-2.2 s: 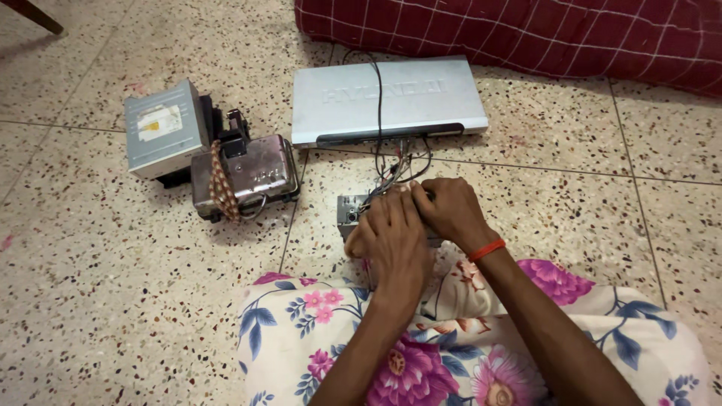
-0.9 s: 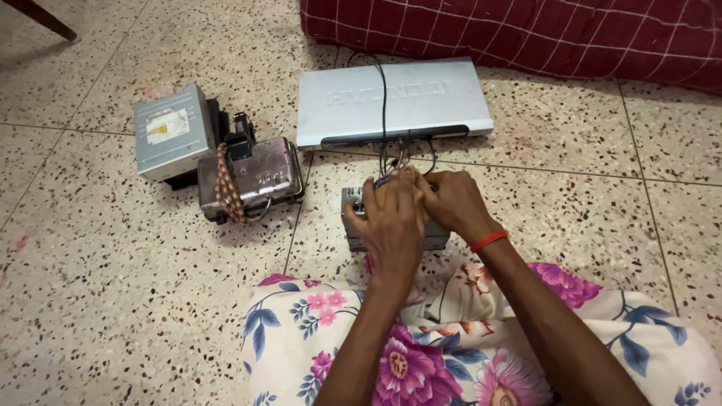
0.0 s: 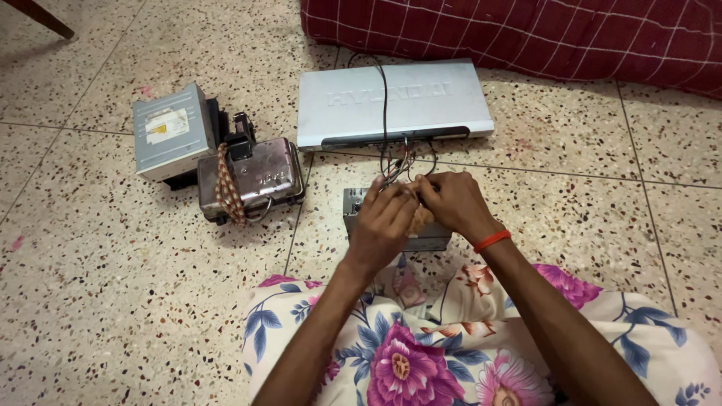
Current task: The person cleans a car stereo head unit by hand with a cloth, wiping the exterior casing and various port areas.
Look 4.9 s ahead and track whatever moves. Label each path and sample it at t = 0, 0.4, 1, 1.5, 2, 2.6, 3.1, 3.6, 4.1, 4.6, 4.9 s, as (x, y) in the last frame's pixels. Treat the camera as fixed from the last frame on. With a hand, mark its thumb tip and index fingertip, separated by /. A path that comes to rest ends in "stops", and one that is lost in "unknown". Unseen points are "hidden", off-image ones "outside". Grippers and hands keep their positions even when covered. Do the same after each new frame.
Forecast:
brown cleaning cloth: (419, 213) (421, 197) (420, 204) (428, 226) (424, 205) (425, 221) (432, 197) (438, 215) (447, 215) (460, 222) (456, 217)
left hand: (413, 211)/(413, 199) (422, 207)/(410, 181) (417, 237)/(410, 186) (407, 224)/(409, 204) (426, 224)/(414, 183) (417, 218)/(417, 193) (428, 224)/(421, 177) (415, 220)/(424, 194) (428, 222)/(435, 185) (440, 228)/(451, 199) (439, 227)/(442, 194)
right hand: (421, 180)/(422, 186) (416, 202)/(425, 192) (420, 205)/(424, 192) (419, 183)/(423, 191) (420, 183)/(426, 189) (420, 182)/(425, 194) (421, 189)/(433, 195) (454, 196)/(450, 173) (440, 237)/(443, 208) (440, 243)/(438, 215) (437, 244)/(466, 188)

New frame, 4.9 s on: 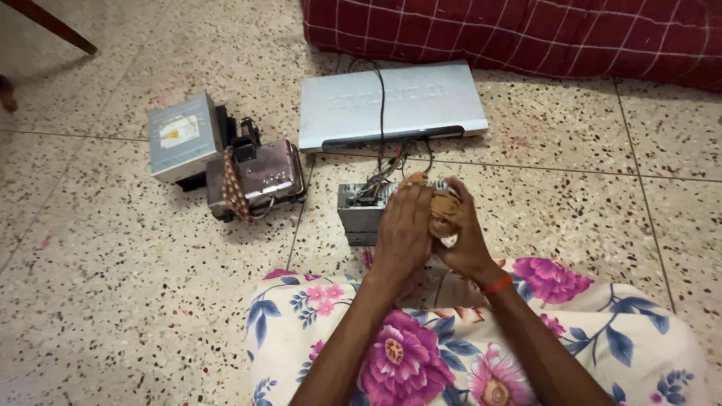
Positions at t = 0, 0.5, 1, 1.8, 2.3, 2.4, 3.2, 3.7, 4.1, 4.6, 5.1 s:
brown cleaning cloth: (442, 210) (416, 214) (413, 213) (383, 175) (383, 161) (385, 160) (384, 163) (384, 165) (398, 174) (383, 181) (396, 205)
left hand: (427, 220)/(428, 188) (384, 217)/(383, 193) (384, 178)/(374, 182) (365, 167)/(352, 157) (370, 168)/(362, 167) (367, 166)/(360, 160) (366, 168)/(360, 159) (365, 162)/(358, 164) (366, 161)/(358, 162) (373, 163)/(361, 165) (377, 173)/(364, 191)
right hand: (426, 237)/(452, 183) (416, 231)/(416, 194) (412, 238)/(418, 193) (369, 190)/(372, 178) (376, 169)/(386, 168) (377, 176)/(377, 163) (370, 171)/(366, 162) (377, 178)/(392, 178) (391, 182)/(395, 157) (390, 191)/(384, 170) (396, 212)/(385, 188)

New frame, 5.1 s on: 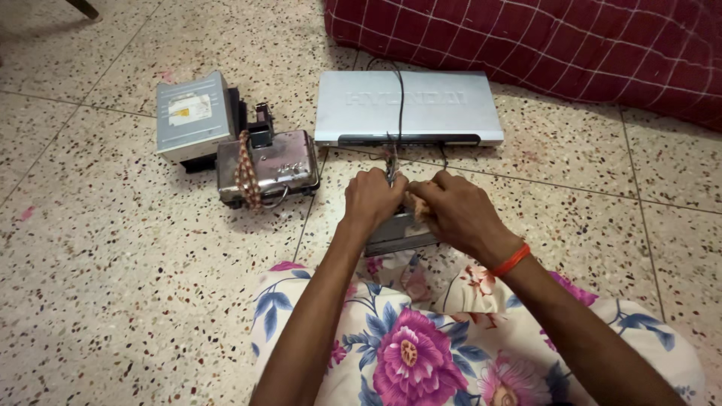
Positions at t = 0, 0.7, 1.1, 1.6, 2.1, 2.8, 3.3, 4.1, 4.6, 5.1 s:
brown cleaning cloth: (421, 206) (417, 212) (411, 190) (417, 216) (413, 202) (420, 224) (414, 222) (434, 215) (438, 213) (459, 216)
right hand: (420, 213)/(411, 189) (422, 215)/(413, 203) (415, 192)/(407, 162) (424, 220)/(412, 202) (417, 205)/(410, 186) (427, 230)/(416, 207) (422, 227)/(407, 202) (434, 218)/(424, 199) (438, 220)/(434, 194) (460, 216)/(460, 194)

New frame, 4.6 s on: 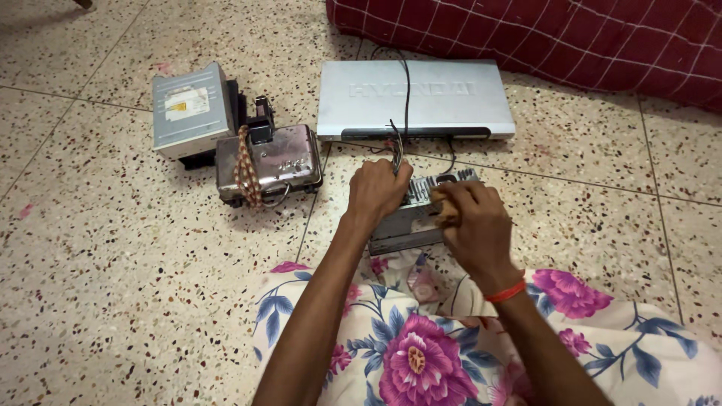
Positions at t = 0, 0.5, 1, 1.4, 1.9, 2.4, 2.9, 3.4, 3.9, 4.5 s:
brown cleaning cloth: (446, 209) (468, 210) (469, 211) (487, 194) (492, 199) (475, 186) (467, 151) (492, 174) (464, 154) (475, 194)
left hand: (405, 162)/(390, 182) (404, 164)/(389, 184) (408, 176)/(389, 186) (405, 177)/(388, 190) (406, 176)/(386, 182) (403, 178)/(387, 187) (405, 177)/(389, 187) (403, 178)/(387, 189) (406, 180)/(388, 191) (404, 184)/(386, 195)
right hand: (446, 216)/(442, 188) (469, 211)/(468, 188) (465, 217)/(468, 193) (492, 203)/(490, 177) (496, 199)/(475, 183) (460, 178)/(476, 166) (462, 160)/(476, 164) (480, 165)/(475, 162) (451, 164)/(459, 165) (481, 197)/(470, 175)

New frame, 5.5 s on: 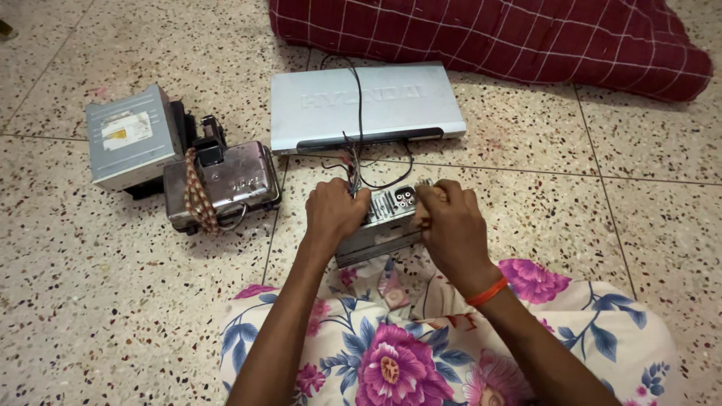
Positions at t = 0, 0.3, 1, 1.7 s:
brown cleaning cloth: (425, 205) (426, 187) (436, 180) (438, 185)
right hand: (428, 217)/(419, 189) (423, 194)/(423, 167) (428, 168)/(430, 172) (421, 176)/(428, 168)

